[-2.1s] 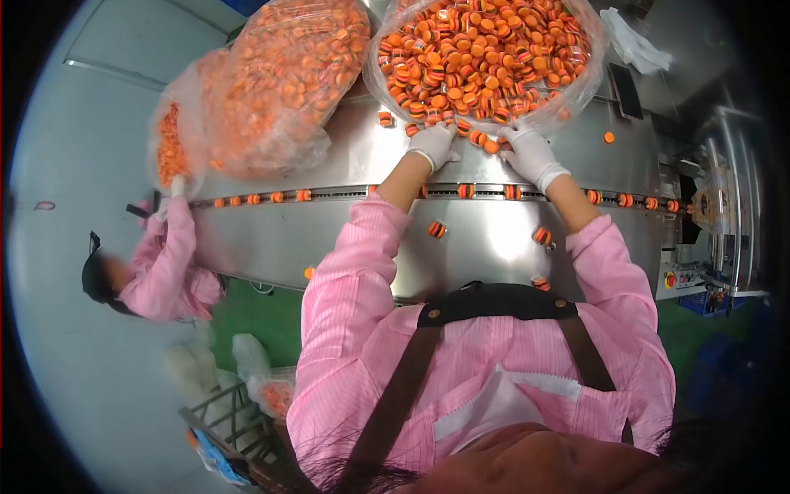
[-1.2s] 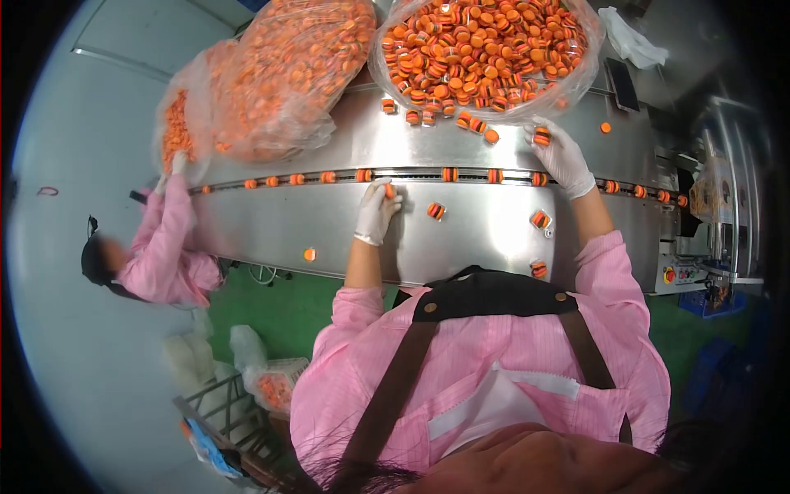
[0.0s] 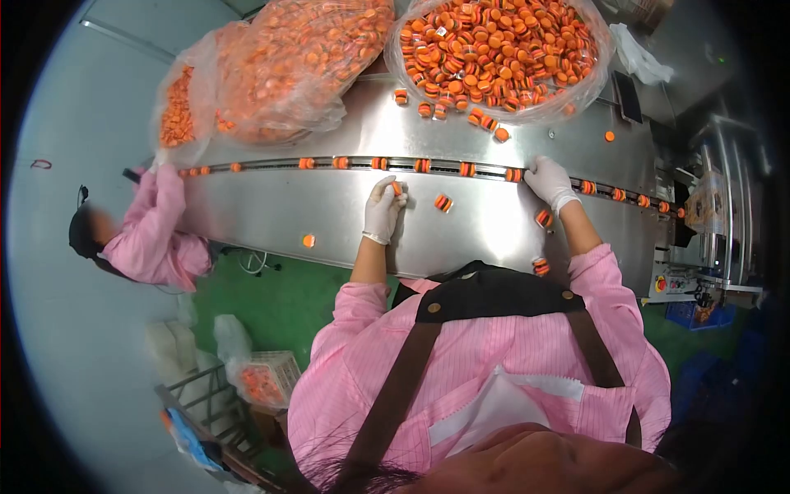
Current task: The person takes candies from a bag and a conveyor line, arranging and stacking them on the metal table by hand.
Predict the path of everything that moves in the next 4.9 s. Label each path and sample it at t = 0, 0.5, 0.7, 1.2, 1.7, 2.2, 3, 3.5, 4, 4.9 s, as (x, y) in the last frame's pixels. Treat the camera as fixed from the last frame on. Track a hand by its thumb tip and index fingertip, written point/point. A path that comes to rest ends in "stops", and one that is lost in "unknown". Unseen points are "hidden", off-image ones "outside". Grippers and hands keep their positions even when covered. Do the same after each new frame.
orange burger candy: (501, 135) (493, 136) (488, 138) (526, 170) (546, 205) stops
orange burger candy: (396, 189) (388, 188) (384, 187) (376, 177) hidden hidden hidden hidden hidden hidden
orange burger candy: (425, 110) (425, 110) (425, 110) (425, 110) (425, 110) (404, 136) hidden hidden hidden hidden
orange burger candy: (439, 111) (439, 111) (439, 111) (439, 111) (439, 111) (439, 111) (439, 111) (439, 111) (438, 121) (387, 176)
left hand: (390, 187)/(394, 178) (382, 186)/(385, 176) (377, 185)/(382, 176) (370, 176)/(372, 167) (409, 144)/(388, 135) (414, 133)/(404, 127) (405, 108)/(394, 103) (417, 157)/(411, 145) (443, 134)/(442, 121) (381, 175)/(386, 170)
right hand: (529, 175)/(535, 169) (486, 138)/(495, 134) (484, 146)/(491, 137) (516, 174)/(522, 152) (542, 209)/(547, 194) stops

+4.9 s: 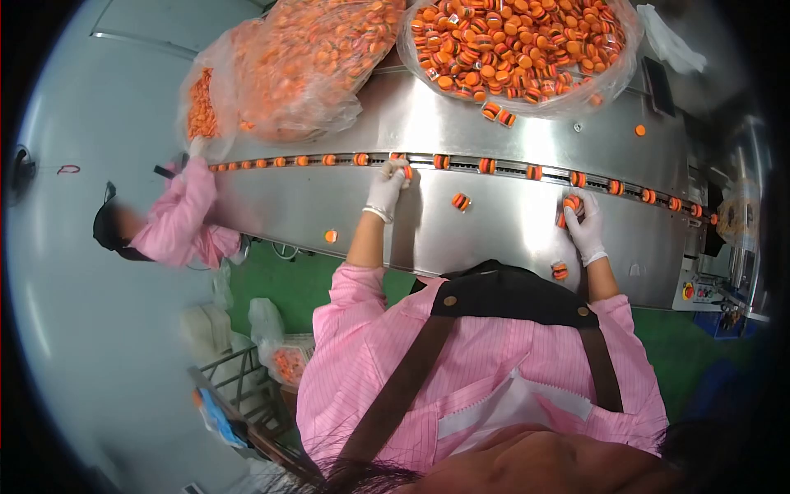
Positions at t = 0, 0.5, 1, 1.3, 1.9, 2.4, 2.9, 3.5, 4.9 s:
orange burger candy: (571, 204) (572, 203) (572, 203) (570, 204) (571, 203) (570, 203) (569, 201) (562, 218) (542, 200)
orange burger candy: (406, 172) (439, 210) stops
orange burger candy: (562, 220) (562, 220) (562, 220) (562, 220) (562, 220) (562, 220) (562, 220) (567, 234) (468, 216)
orange burger candy: hidden hidden (467, 80) (459, 129) (442, 126) stops
orange burger candy: hidden hidden hidden hidden hidden (468, 36) (407, 176) (439, 193) (443, 191)
left hand: (401, 171)/(406, 164) (460, 112)/(472, 94) (466, 103)/(470, 89) (457, 121)/(456, 118) (479, 62)/(499, 42) (470, 41)/(471, 31) (406, 176)/(406, 168) (437, 194)/(438, 184) (442, 188)/(443, 178)
right hand: (568, 208)/(571, 193) (567, 209)/(571, 193) (567, 209)/(570, 193) (567, 209)/(569, 193) (567, 207)/(570, 192) (567, 207)/(570, 192) (566, 207)/(569, 189) (563, 243)/(581, 225) (534, 201)/(548, 180)

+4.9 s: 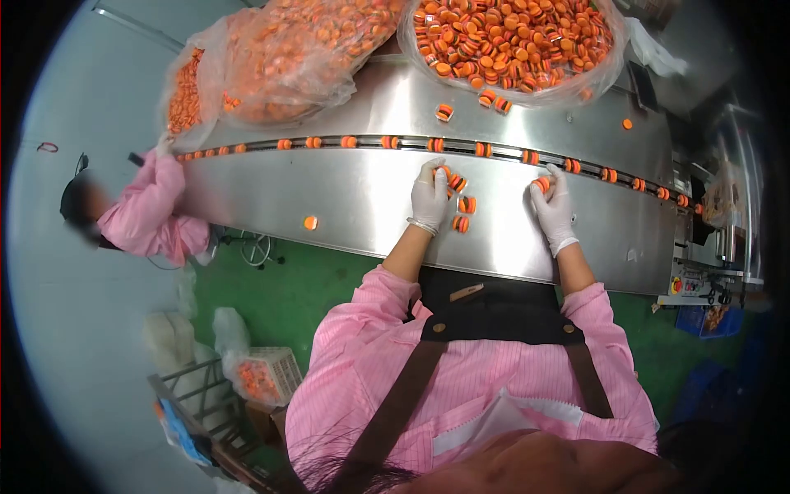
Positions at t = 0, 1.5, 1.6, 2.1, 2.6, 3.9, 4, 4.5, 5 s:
orange burger candy: (541, 186) (526, 177) (526, 179) (529, 178) (533, 179) (536, 186) stops
orange burger candy: (444, 112) (444, 112) (444, 112) (444, 112) (466, 130) (476, 211) stops
orange burger candy: hidden hidden hidden hidden hidden (464, 129) (470, 154) (467, 195) (467, 195)
left hand: (441, 170)/(440, 162) (337, 127)/(337, 133) (346, 127)/(343, 133) (403, 108)/(385, 109) (474, 136)/(467, 120) (475, 137)/(466, 130) (482, 162)/(475, 152) (512, 86)/(518, 61) (501, 65)/(495, 54)
right hand: (534, 186)/(547, 166) (518, 179)/(525, 164) (518, 181)/(524, 166) (520, 181)/(528, 165) (522, 182)/(528, 166) (519, 189)/(525, 175) (519, 191)/(524, 175) (516, 193)/(522, 177) (511, 197)/(518, 182)

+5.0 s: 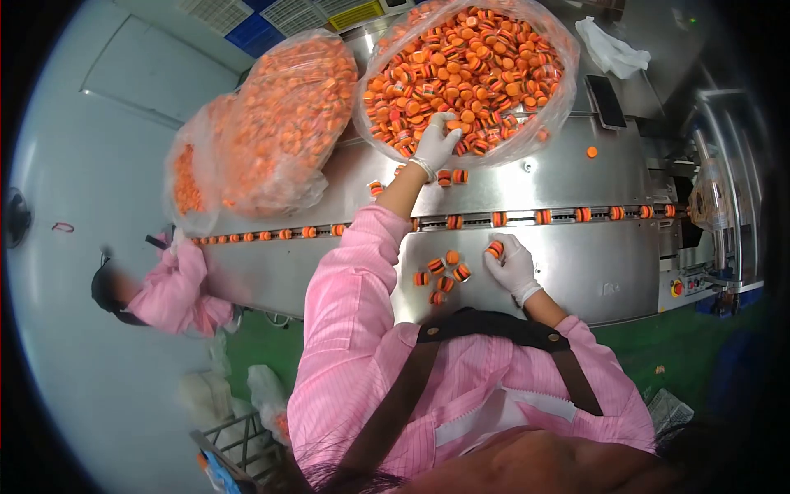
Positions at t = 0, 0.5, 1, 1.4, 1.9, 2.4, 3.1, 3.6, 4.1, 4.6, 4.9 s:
orange burger candy: (495, 249) (480, 254) (458, 255) (442, 252) (373, 257) stops
orange burger candy: (452, 125) (410, 213) (391, 245) (390, 248) (403, 253) stops
orange burger candy: hidden hidden hidden hidden hidden hidden (452, 145) (472, 310) stops
orange burger candy: hidden hidden hidden hidden hidden hidden hidden hidden (477, 126) (466, 139) (458, 200)
left hand: (457, 129)/(451, 118) (412, 213)/(413, 198) (395, 247)/(393, 238) (397, 246)/(397, 242) stops
right hand: (488, 255)/(494, 239) (483, 258)/(489, 240) (475, 265)/(481, 243) (476, 260)/(479, 243) (484, 193)/(480, 174) (459, 101)/(444, 93) (465, 151)/(461, 136) (470, 240)/(463, 234) (505, 133)/(499, 115) (496, 140)/(492, 134) (492, 213)/(488, 201)

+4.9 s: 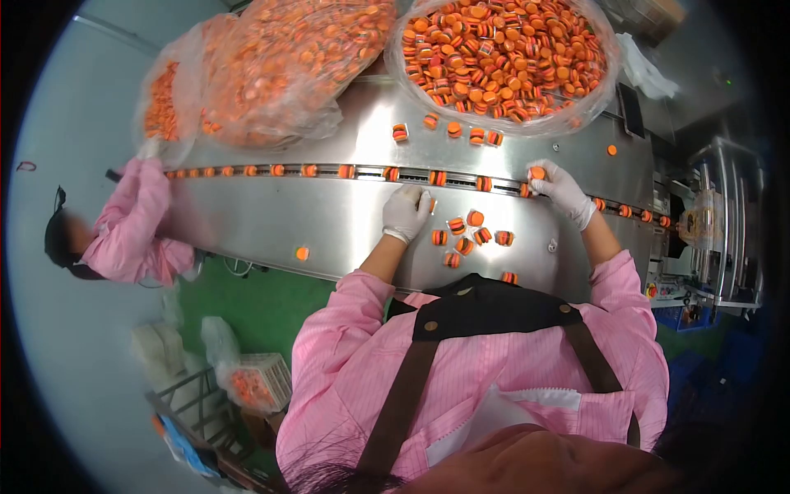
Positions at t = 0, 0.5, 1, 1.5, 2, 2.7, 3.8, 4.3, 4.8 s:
orange burger candy: (537, 173) (533, 246) stops
orange burger candy: hidden hidden (536, 108) (529, 201) (518, 229) stops
orange burger candy: hidden hidden hidden hidden hidden (528, 172) (535, 227) stops
right hand: (531, 183)/(526, 170) (536, 162)/(541, 157) (530, 110)/(546, 109) (524, 208)/(539, 200) (535, 113)/(523, 93) (520, 179)/(521, 161) (515, 129)/(522, 113) (510, 119)/(523, 125) (518, 121)/(533, 117)

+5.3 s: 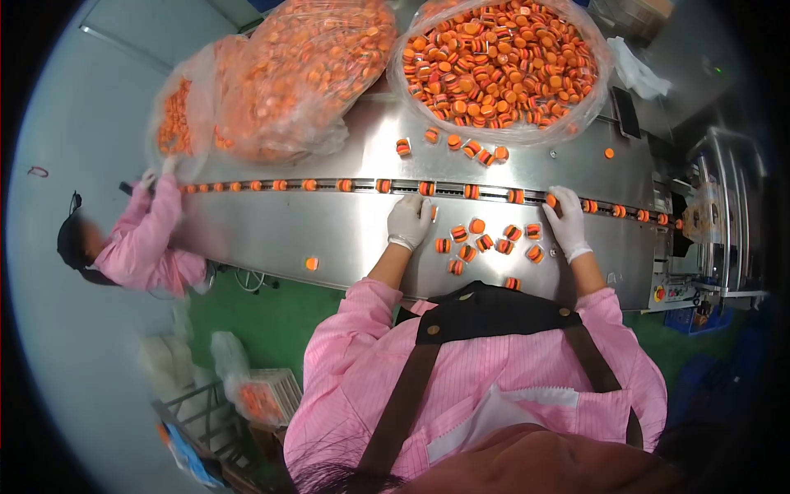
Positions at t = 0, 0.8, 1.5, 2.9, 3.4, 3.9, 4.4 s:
orange burger candy: (552, 200) (556, 240) stops
orange burger candy: hidden hidden (533, 77) (562, 202) (566, 216) stops
right hand: (546, 207)/(552, 189) (549, 127)/(559, 109) (524, 79)/(536, 74) (570, 209)/(566, 197) (563, 221)/(570, 210) (553, 127)/(550, 104) (529, 95)/(526, 74)

